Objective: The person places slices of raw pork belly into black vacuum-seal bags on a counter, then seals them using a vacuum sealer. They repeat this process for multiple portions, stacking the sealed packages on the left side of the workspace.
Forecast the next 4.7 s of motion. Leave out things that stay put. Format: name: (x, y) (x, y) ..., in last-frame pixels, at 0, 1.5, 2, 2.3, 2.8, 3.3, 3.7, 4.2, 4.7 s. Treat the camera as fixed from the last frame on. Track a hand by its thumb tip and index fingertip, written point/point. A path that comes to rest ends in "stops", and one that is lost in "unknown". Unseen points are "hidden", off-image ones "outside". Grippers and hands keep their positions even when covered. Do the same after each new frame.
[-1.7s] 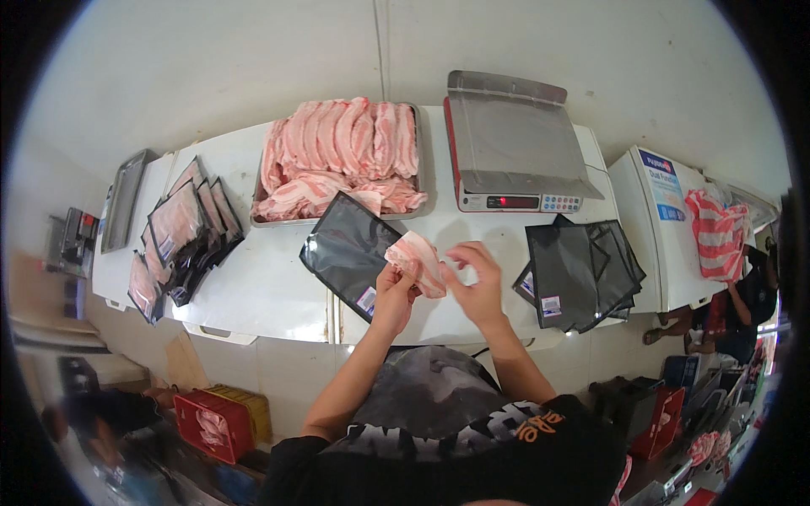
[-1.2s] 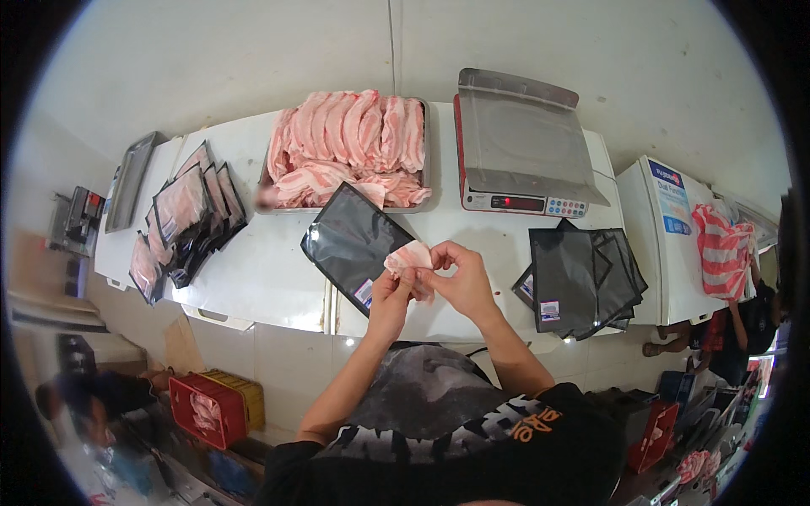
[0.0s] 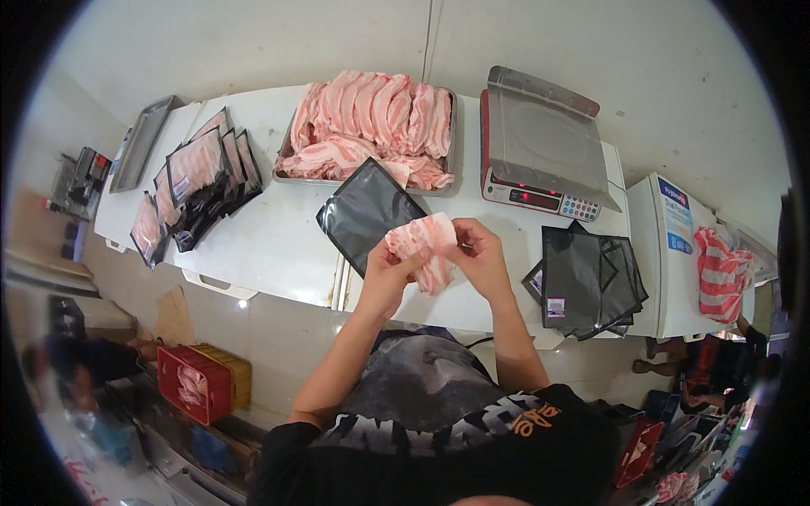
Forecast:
black vacuum-seal bag: (367, 215) (385, 257) (406, 258) (407, 255) (406, 259) (411, 261) (399, 260) stops
raw pork belly slices: (423, 247) (456, 295) (448, 299) (380, 256) (377, 260) (370, 260) stops
small raw pork belly slice: hidden hidden hidden hidden hidden (382, 175) (382, 172) (364, 168) (286, 236)
left hand: (425, 250)/(422, 233) (423, 283)/(419, 281) (433, 306)/(428, 303) (436, 303)/(432, 299) (392, 292)/(387, 291) (351, 259)/(348, 261) (341, 265)/(339, 267) (324, 260)/(328, 265) (283, 217)/(305, 219)
right hand: (447, 241)/(444, 230) (470, 306)/(453, 271) (456, 297)/(443, 274) (395, 257)/(389, 233) (409, 285)/(403, 270) (469, 299)/(462, 291) (402, 186)/(400, 162) (380, 174)/(374, 167) (289, 244)/(279, 240)

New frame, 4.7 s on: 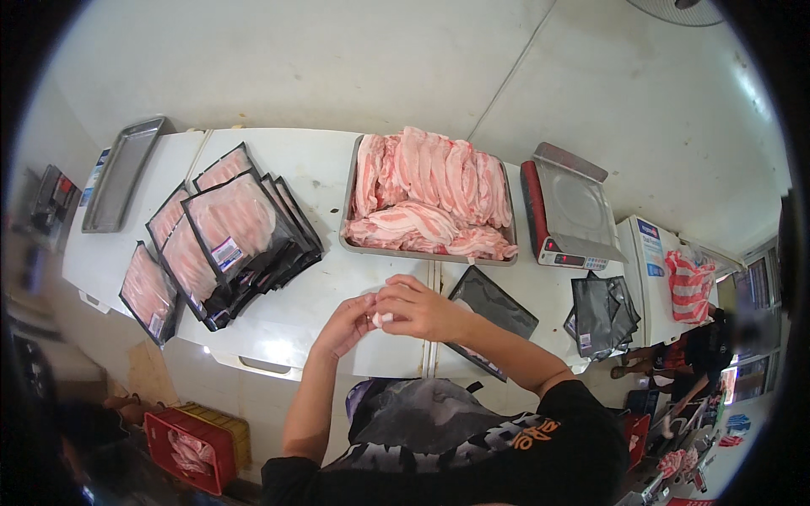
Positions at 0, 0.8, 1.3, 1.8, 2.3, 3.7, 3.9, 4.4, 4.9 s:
small raw pork belly slice: (381, 316) (313, 324) (343, 326) (437, 295) (493, 296) (485, 333) (516, 340) (515, 321) (522, 320)
long raw pork belly slices: (418, 220) (415, 220) (454, 204) (488, 305) (510, 306) (525, 340) (538, 336) (538, 332) (545, 339)
left hand: (364, 292)/(383, 292) (305, 316)/(309, 306) (323, 311)/(336, 303) (427, 274)/(446, 277) (495, 299)/(503, 291) (502, 331)/(498, 315) (535, 337)/(531, 323) (538, 321)/(533, 312) (534, 321)/(532, 318)
right hand: (395, 327)/(386, 324) (438, 221)/(439, 207) (472, 198)/(462, 180) (513, 289)/(494, 295) (519, 321)/(522, 297) (552, 353)/(550, 344) (542, 331)/(543, 317) (551, 312)/(521, 308) (562, 334)/(530, 321)

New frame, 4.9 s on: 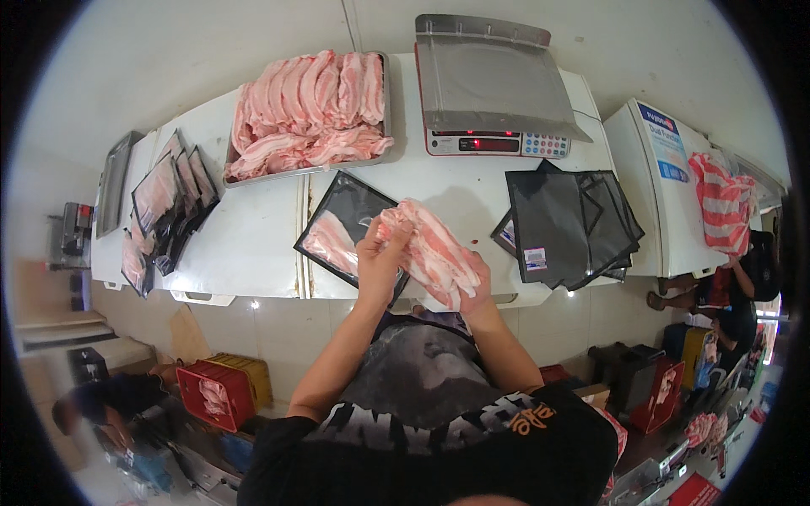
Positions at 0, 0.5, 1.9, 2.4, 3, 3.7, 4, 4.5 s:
black vacuum-seal bag: (352, 237) (369, 235) (353, 231) (359, 232) stops
long raw pork belly slices: (430, 253) (470, 298) (346, 231) stops
thin raw pork belly slice: hidden hidden hidden hidden (366, 148) (351, 145) (369, 116) (448, 175)
left hand: (406, 229)/(411, 224) (412, 281)/(404, 281) (394, 296)/(381, 294) (344, 257)/(334, 265) (305, 262)/(298, 271) (284, 253)/(278, 254) (285, 254)/(278, 256) (317, 256)/(311, 257)
right hand: (470, 247)/(429, 230) (499, 302)/(470, 290) (394, 252)/(386, 225) (397, 269)/(389, 258) (456, 243)/(448, 230) (363, 146)/(347, 130) (367, 122)/(365, 110) (433, 164)/(445, 154)

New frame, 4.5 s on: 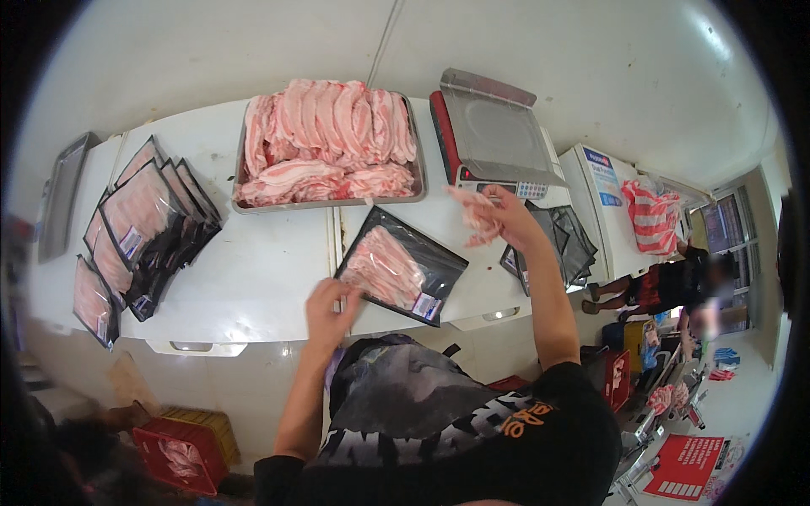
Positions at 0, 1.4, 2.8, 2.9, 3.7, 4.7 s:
thin raw pork belly slice: (478, 215) (465, 305) (392, 253) stops
left hand: (358, 292)/(351, 293) (438, 299)/(430, 299) (413, 322)/(399, 323) (413, 322)/(398, 323) (367, 299)/(353, 308) (360, 302)/(351, 316)
right hand: (476, 206)/(481, 198) (475, 300)/(466, 291) (387, 277)/(384, 240) (388, 276)/(383, 240) (432, 305)/(425, 295) (402, 303)/(387, 275)

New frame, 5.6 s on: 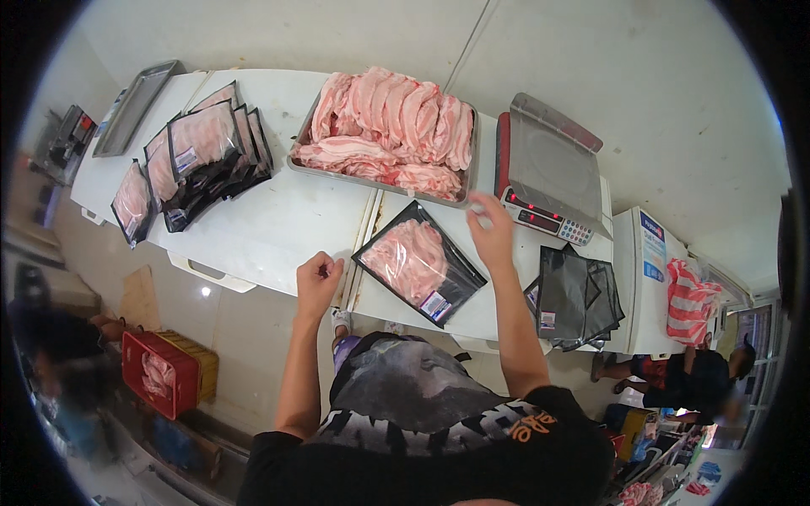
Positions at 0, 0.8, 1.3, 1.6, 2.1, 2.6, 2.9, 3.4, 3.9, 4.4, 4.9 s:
crumpled raw pork belly slices: (430, 180) (422, 174) (464, 165) (496, 186) (529, 267) (523, 295) (505, 292) (480, 326) (425, 248) stops
left hand: (342, 260)/(333, 273) (340, 287)/(332, 298) (370, 294)/(357, 304) (387, 297)/(372, 304) (498, 300)/(493, 283) (515, 302)/(513, 291) (531, 314)/(530, 299) (459, 309)/(452, 309) (456, 306)/(449, 309) (462, 311)/(456, 312) (461, 310)/(453, 313)
right hand: (470, 214)/(472, 197) (429, 185)/(432, 166) (455, 162)/(455, 151) (517, 169)/(506, 156) (552, 259)/(544, 240) (527, 291)/(528, 277) (516, 293)/(501, 278) (486, 323)/(476, 305) (419, 272)/(410, 257) (419, 278)/(409, 257) (414, 289)/(397, 268)

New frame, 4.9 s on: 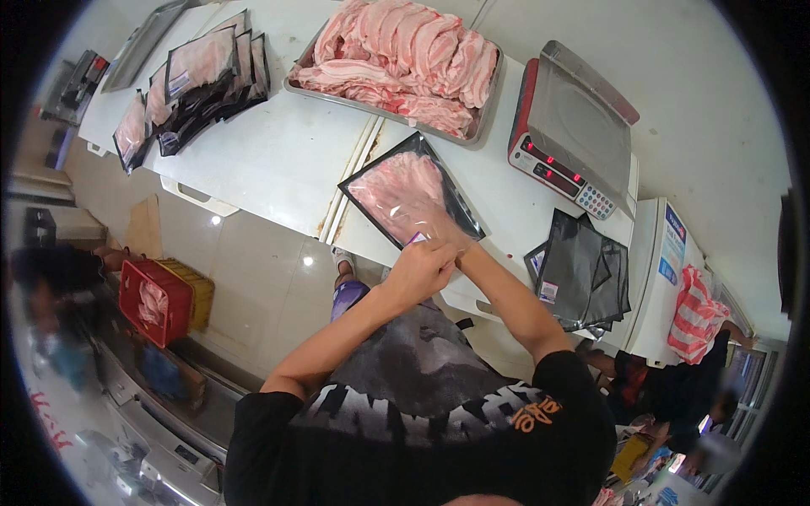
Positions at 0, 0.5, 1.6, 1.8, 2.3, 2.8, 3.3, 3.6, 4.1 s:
black vacuum-seal bag: (411, 199) (413, 199) (412, 199) (413, 200) (410, 195) (529, 151) (379, 167) (345, 179) (351, 174)
left hand: (451, 259)/(440, 261) (429, 264)/(409, 267) (359, 228)/(341, 240) (360, 222)/(342, 235) (336, 225)/(320, 240) (310, 233)/(296, 248) (300, 209)/(286, 226) (252, 185)/(239, 200) (262, 171)/(250, 178)
right hand: (403, 228)/(386, 203) (390, 219)/(379, 190) (443, 236)/(444, 225) (434, 238)/(433, 228) (398, 206)/(397, 176) (526, 160)/(530, 135) (382, 173)/(378, 155) (321, 180)/(316, 169) (354, 202)/(348, 184)

